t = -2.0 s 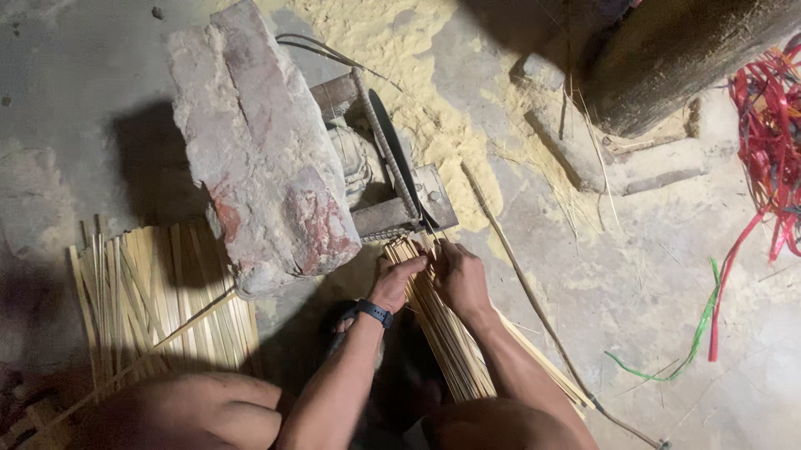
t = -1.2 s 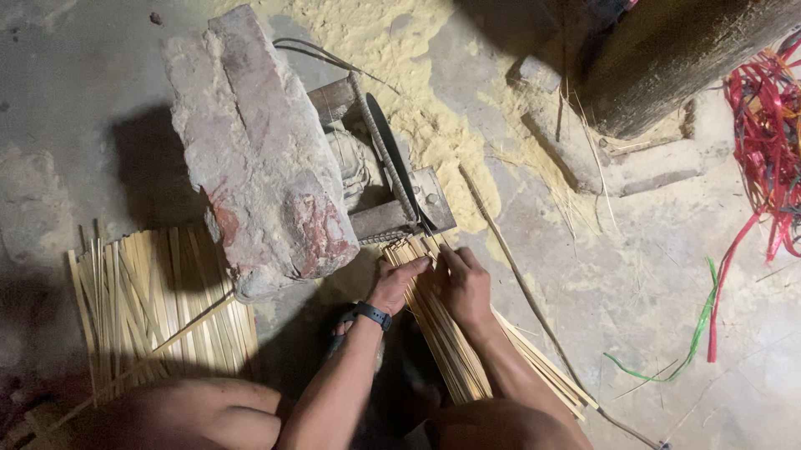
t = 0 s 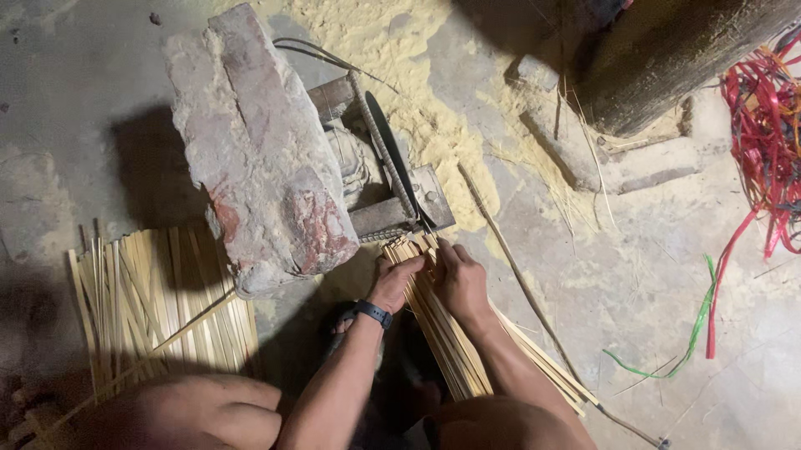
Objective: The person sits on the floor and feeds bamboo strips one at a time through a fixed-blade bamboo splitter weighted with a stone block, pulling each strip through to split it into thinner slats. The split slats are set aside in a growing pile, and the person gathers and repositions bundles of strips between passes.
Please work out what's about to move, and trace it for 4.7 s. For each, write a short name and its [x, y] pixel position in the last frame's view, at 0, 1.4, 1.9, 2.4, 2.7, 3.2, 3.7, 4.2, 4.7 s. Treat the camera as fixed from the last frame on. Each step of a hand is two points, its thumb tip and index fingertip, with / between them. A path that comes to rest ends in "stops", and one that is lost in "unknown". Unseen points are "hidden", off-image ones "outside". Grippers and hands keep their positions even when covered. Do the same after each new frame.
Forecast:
left hand: [423, 258]/[423, 251] [406, 279]/[407, 264] [415, 265]/[416, 256] [421, 257]/[423, 253] [427, 258]/[427, 252] [425, 261]/[424, 252] [428, 268]/[434, 259] [428, 257]/[431, 251] [436, 258]/[438, 261]
right hand: [438, 260]/[440, 239] [454, 295]/[458, 286] [469, 308]/[465, 302] [435, 255]/[436, 247] [456, 309]/[462, 286] [436, 263]/[440, 244] [459, 301]/[451, 299] [443, 262]/[440, 248] [451, 301]/[447, 295]

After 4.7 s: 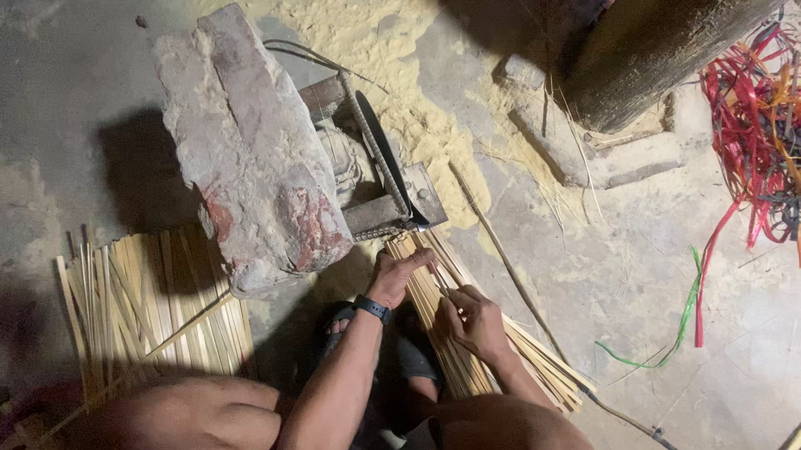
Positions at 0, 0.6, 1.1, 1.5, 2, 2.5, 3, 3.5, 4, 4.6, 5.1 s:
left hand: [429, 255]/[432, 258] [424, 260]/[424, 254] [414, 267]/[418, 250] [417, 263]/[418, 246] [425, 260]/[428, 255] [418, 262]/[421, 252] [426, 259]/[430, 252] [418, 263]/[417, 255] [426, 262]/[426, 255] [418, 257]/[420, 249] [421, 263]/[424, 253]
right hand: [445, 296]/[441, 290] [450, 278]/[445, 258] [464, 292]/[457, 281] [440, 251]/[436, 248] [447, 302]/[445, 290] [445, 270]/[445, 256] [455, 299]/[456, 282] [433, 267]/[438, 250] [446, 301]/[445, 281] [433, 267]/[436, 250] [446, 273]/[444, 262]

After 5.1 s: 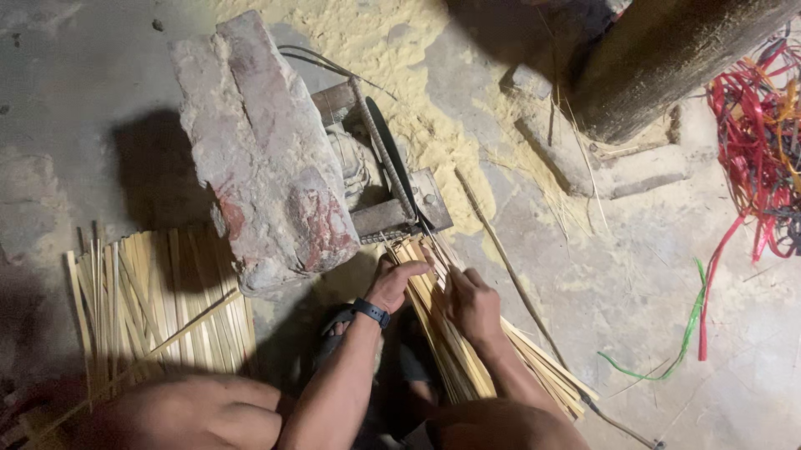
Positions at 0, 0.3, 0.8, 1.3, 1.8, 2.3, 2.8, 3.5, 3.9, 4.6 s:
left hand: [426, 267]/[429, 258] [424, 264]/[423, 256] [424, 270]/[429, 259] [418, 259]/[420, 253] [422, 267]/[429, 262] [423, 279]/[423, 255] [415, 284]/[429, 258] [419, 277]/[424, 261] [421, 270]/[424, 260] [414, 257]/[413, 249]
right hand: [450, 278]/[448, 266] [441, 268]/[438, 248] [453, 303]/[444, 297] [442, 260]/[441, 262] [466, 309]/[480, 283] [437, 324]/[439, 320] [433, 313]/[442, 304] [460, 329]/[458, 330] [475, 321]/[472, 317] [427, 237]/[430, 246]

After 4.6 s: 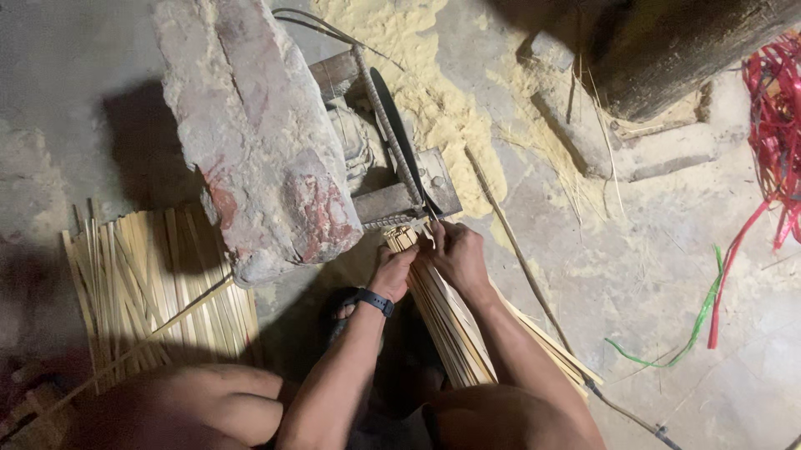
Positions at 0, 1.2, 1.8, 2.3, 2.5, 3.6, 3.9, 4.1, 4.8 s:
left hand: [420, 242]/[419, 233] [433, 254]/[439, 244] [430, 251]/[431, 242] [434, 256]/[436, 243] [427, 251]/[431, 240] [430, 246]/[418, 240] [437, 249]/[413, 244] [439, 249]/[412, 246] [436, 249]/[436, 238]
right hand: [434, 223]/[437, 232] [460, 293]/[459, 278] [460, 263]/[457, 250] [469, 293]/[464, 283] [467, 281]/[465, 267] [447, 247]/[446, 233] [465, 276]/[469, 258] [463, 290]/[460, 282] [467, 289]/[466, 277]

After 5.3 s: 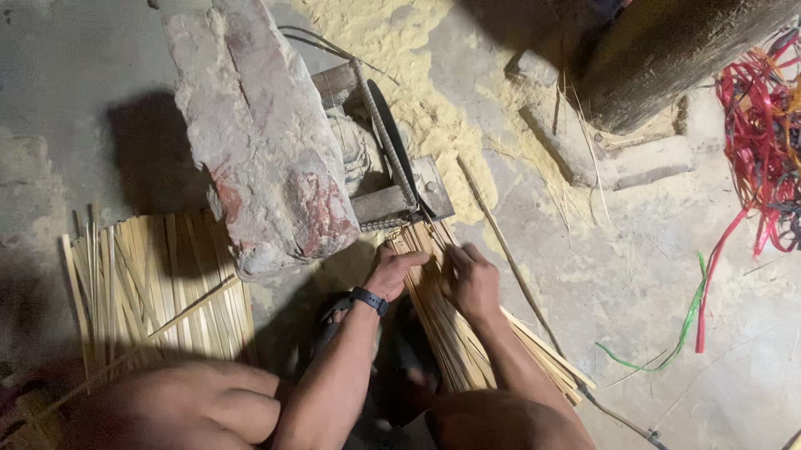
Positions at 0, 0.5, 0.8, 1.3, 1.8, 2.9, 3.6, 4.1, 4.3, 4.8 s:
left hand: [427, 256]/[425, 251] [427, 257]/[428, 243] [429, 253]/[429, 241] [421, 249]/[423, 243] [428, 255]/[431, 243] [419, 257]/[422, 241] [430, 256]/[386, 250] [427, 248]/[384, 249] [424, 246]/[421, 242] [426, 252]/[417, 240]
right hand: [448, 263]/[446, 248] [461, 292]/[459, 274] [458, 283]/[455, 265] [438, 243]/[438, 241] [449, 279]/[452, 258] [443, 250]/[439, 236] [453, 293]/[448, 293] [441, 247]/[440, 251] [444, 252]/[440, 245] [449, 260]/[446, 248]

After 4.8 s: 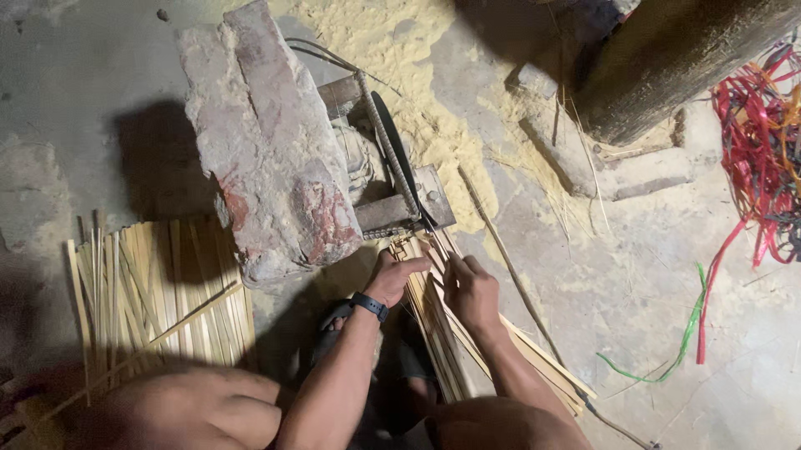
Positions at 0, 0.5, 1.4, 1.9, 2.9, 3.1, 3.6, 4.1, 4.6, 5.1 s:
left hand: [428, 261]/[418, 248] [431, 263]/[397, 255] [424, 256]/[379, 259] [433, 256]/[392, 255] [430, 257]/[420, 248] [424, 252]/[404, 256] [431, 257]/[389, 256] [422, 258]/[411, 245] [430, 257]/[427, 259] [426, 260]/[428, 248]
right hand: [451, 268]/[447, 256] [456, 304]/[460, 287] [451, 266]/[448, 267] [458, 293]/[460, 275] [453, 275]/[451, 267] [440, 257]/[439, 243] [455, 289]/[452, 275] [437, 252]/[438, 241] [462, 292]/[457, 277] [440, 259]/[441, 246]

